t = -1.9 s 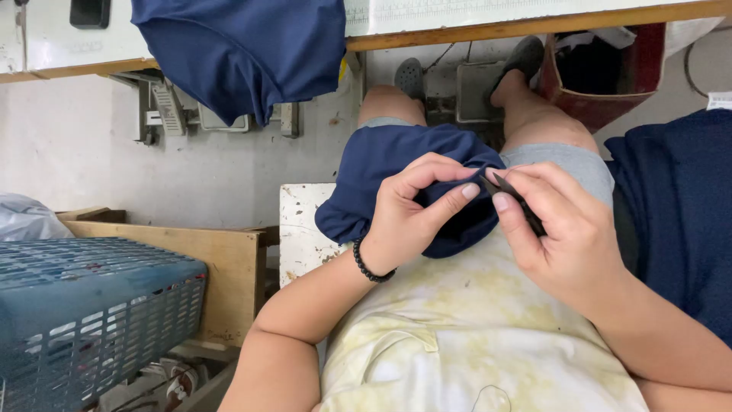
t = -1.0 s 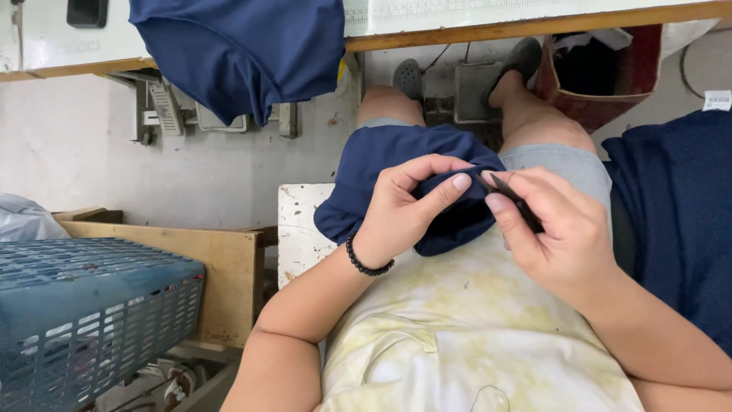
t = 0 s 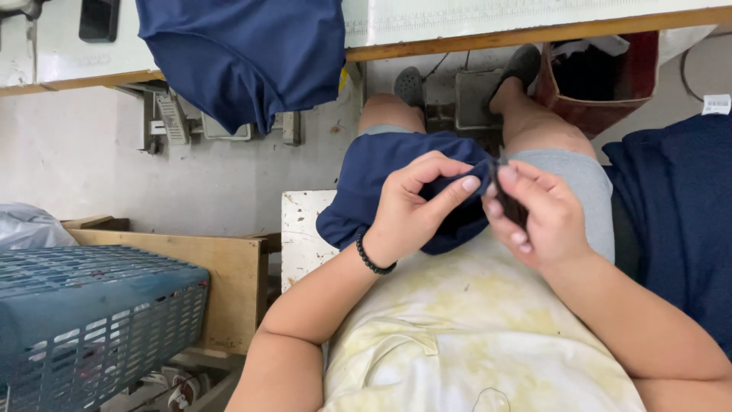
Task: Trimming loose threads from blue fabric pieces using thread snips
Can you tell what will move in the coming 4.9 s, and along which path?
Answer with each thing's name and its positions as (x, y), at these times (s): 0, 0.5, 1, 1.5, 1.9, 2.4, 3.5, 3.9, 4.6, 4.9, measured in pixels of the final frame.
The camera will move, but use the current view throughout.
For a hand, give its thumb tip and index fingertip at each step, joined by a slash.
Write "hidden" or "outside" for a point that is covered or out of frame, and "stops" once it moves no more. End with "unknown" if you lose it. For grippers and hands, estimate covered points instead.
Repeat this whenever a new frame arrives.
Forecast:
black thread snips: (509, 192) (545, 184) (532, 183) (526, 192) (536, 172) (514, 150) (516, 135) (557, 100) (544, 152) (534, 150)
left hand: (475, 181)/(474, 169) (477, 184)/(475, 179) (487, 195)/(478, 184) (480, 190)/(475, 191) (465, 188)/(490, 180) (445, 184)/(466, 175) (457, 170)/(457, 154) (420, 183)/(406, 186) (395, 182)/(393, 182) (393, 167)/(389, 172)
right hand: (507, 172)/(493, 192) (536, 175)/(515, 171) (507, 186)/(503, 186) (492, 200)/(496, 185) (511, 197)/(507, 195) (486, 158)/(479, 156) (465, 134)/(512, 157) (537, 75)/(549, 112) (490, 163)/(529, 170) (483, 176)/(519, 170)

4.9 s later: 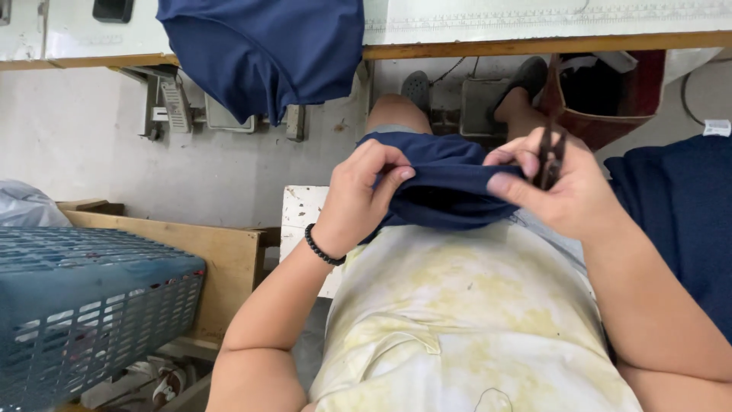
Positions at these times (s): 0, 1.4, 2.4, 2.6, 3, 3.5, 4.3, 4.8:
navy blue fabric piece: (432, 183) (414, 182) stops
black thread snips: (549, 158) (521, 197) (520, 203) (520, 202) (530, 187) (533, 186) (522, 210) (524, 207)
left hand: (408, 167)/(404, 171) (471, 185)/(476, 173) (471, 187)/(477, 174) (472, 188)/(478, 175) (482, 192)/(483, 181) (480, 190)/(479, 180) (471, 187)/(482, 177) (472, 189)/(483, 179)
right hand: (496, 180)/(533, 176) (509, 191)/(497, 170) (507, 203)/(498, 180) (506, 201)/(496, 178) (533, 174)/(507, 179) (516, 192)/(503, 175) (509, 208)/(501, 183) (513, 206)/(504, 181)

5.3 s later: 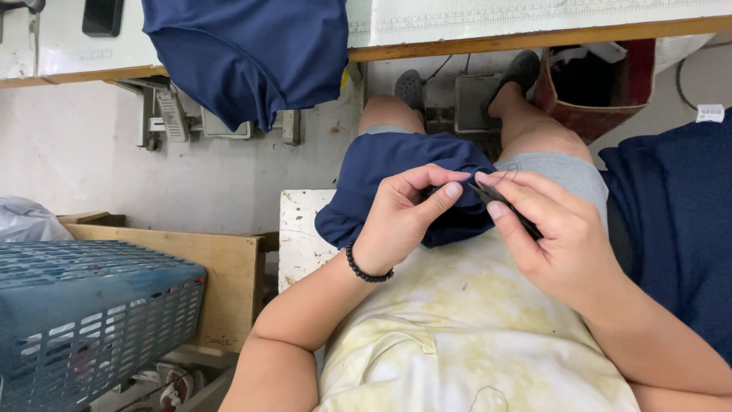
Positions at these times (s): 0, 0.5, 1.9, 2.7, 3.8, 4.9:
navy blue fabric piece: (407, 184) (408, 184) (409, 182) (413, 183) (417, 185) (430, 185)
black thread snips: (508, 207) (508, 200) (517, 175) (515, 143) (532, 165) (580, 138)
left hand: (459, 187)/(469, 177) (464, 189)/(465, 182) (443, 192)/(452, 181) (449, 204)/(444, 194) (428, 191)/(418, 187) (410, 182)/(421, 148)
right hand: (496, 207)/(486, 179) (497, 197)/(492, 193) (481, 170)/(482, 176) (485, 169)/(481, 167) (490, 167)/(492, 173) (537, 149)/(540, 154)

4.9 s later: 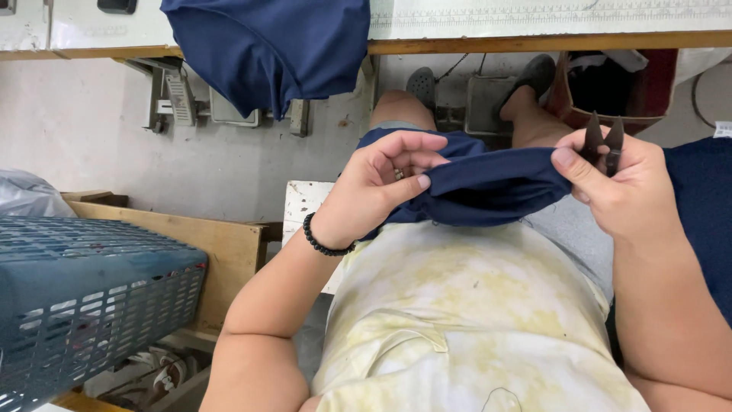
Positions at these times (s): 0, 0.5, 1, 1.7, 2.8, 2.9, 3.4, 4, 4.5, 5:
navy blue fabric piece: (446, 183) (430, 180) (427, 180) (419, 179) stops
black thread snips: (603, 145) (564, 156) (567, 163) (533, 210) (533, 200) (535, 200) (535, 206) (571, 209) (551, 211) (548, 198)
left hand: (427, 180)/(441, 145) (464, 176)/(495, 161) (489, 181)/(493, 168) (489, 190)/(494, 179) (489, 190)/(496, 186) (489, 190)/(497, 185) (495, 199)/(495, 198) (502, 208)/(488, 200) (509, 206)/(490, 205) (500, 204)/(510, 180)
right hand: (557, 154)/(560, 159) (521, 170)/(517, 148) (527, 172)/(549, 160) (523, 210)/(516, 184) (526, 198)/(507, 208) (526, 199)/(507, 210) (532, 187)/(517, 204) (535, 215)/(544, 195) (520, 219)/(520, 195) (519, 204)/(517, 198)

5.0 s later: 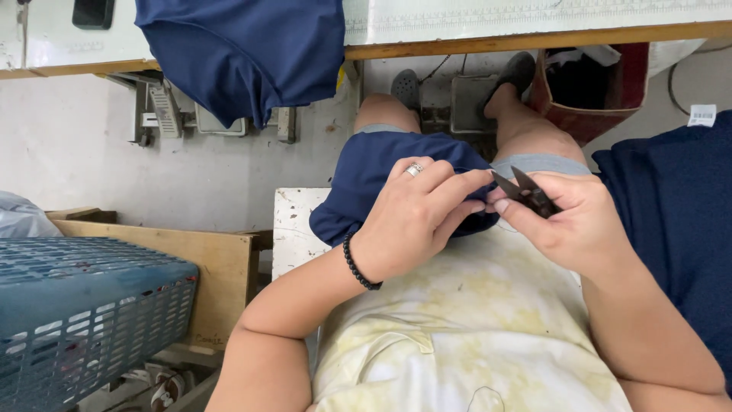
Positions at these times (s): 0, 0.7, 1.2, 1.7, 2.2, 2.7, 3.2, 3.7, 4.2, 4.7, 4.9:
black thread snips: (528, 193) (537, 152) (546, 171) (566, 138) (631, 120) (591, 140) (542, 163) (541, 161) (648, 95) (546, 158) (544, 139)
left hand: (481, 202)/(489, 177) (450, 205)/(455, 201) (451, 186)/(453, 173) (438, 196)/(426, 203) (441, 218)/(435, 185) (411, 195)/(403, 187) (431, 198)/(414, 190) (416, 169)/(422, 170) (440, 189)/(441, 185) (431, 176)/(441, 176) (451, 187)/(456, 183)
right hand: (500, 201)/(498, 195) (504, 168)/(501, 170) (491, 173)/(543, 190) (537, 105)/(568, 152) (588, 89)/(615, 134) (634, 77)/(672, 100) (472, 186)/(523, 185) (479, 179)/(522, 185) (595, 90)/(618, 110) (474, 177)/(528, 185) (505, 145)/(527, 148)

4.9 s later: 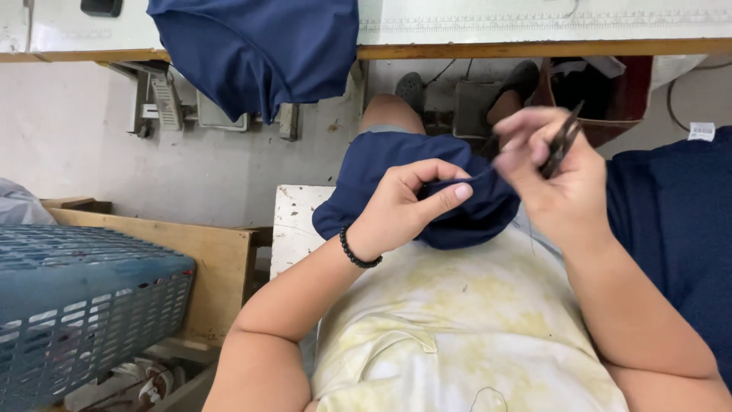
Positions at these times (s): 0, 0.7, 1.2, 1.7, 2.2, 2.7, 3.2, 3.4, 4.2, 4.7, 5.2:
black thread snips: (560, 143) (513, 205) (513, 204) (501, 213) (569, 199) (536, 182) (512, 172) (518, 164) (496, 179) (496, 177) (508, 170)
left hand: (464, 187)/(468, 183) (461, 182)/(472, 177) (464, 188)/(474, 179) (478, 187)/(482, 181) (485, 200)/(482, 194) (482, 202)/(494, 193) (452, 196)/(464, 201) (467, 204)/(469, 205) (448, 198)/(447, 207) (450, 223)/(436, 219) (439, 220)/(437, 206)
right hand: (521, 147)/(542, 151) (497, 202)/(493, 177) (497, 199)/(494, 177) (504, 187)/(494, 205) (536, 193)/(540, 166) (511, 203)/(507, 202) (480, 186)/(480, 184) (486, 182)/(487, 181) (464, 178)/(464, 182) (467, 193)/(468, 193) (475, 184)/(480, 183)

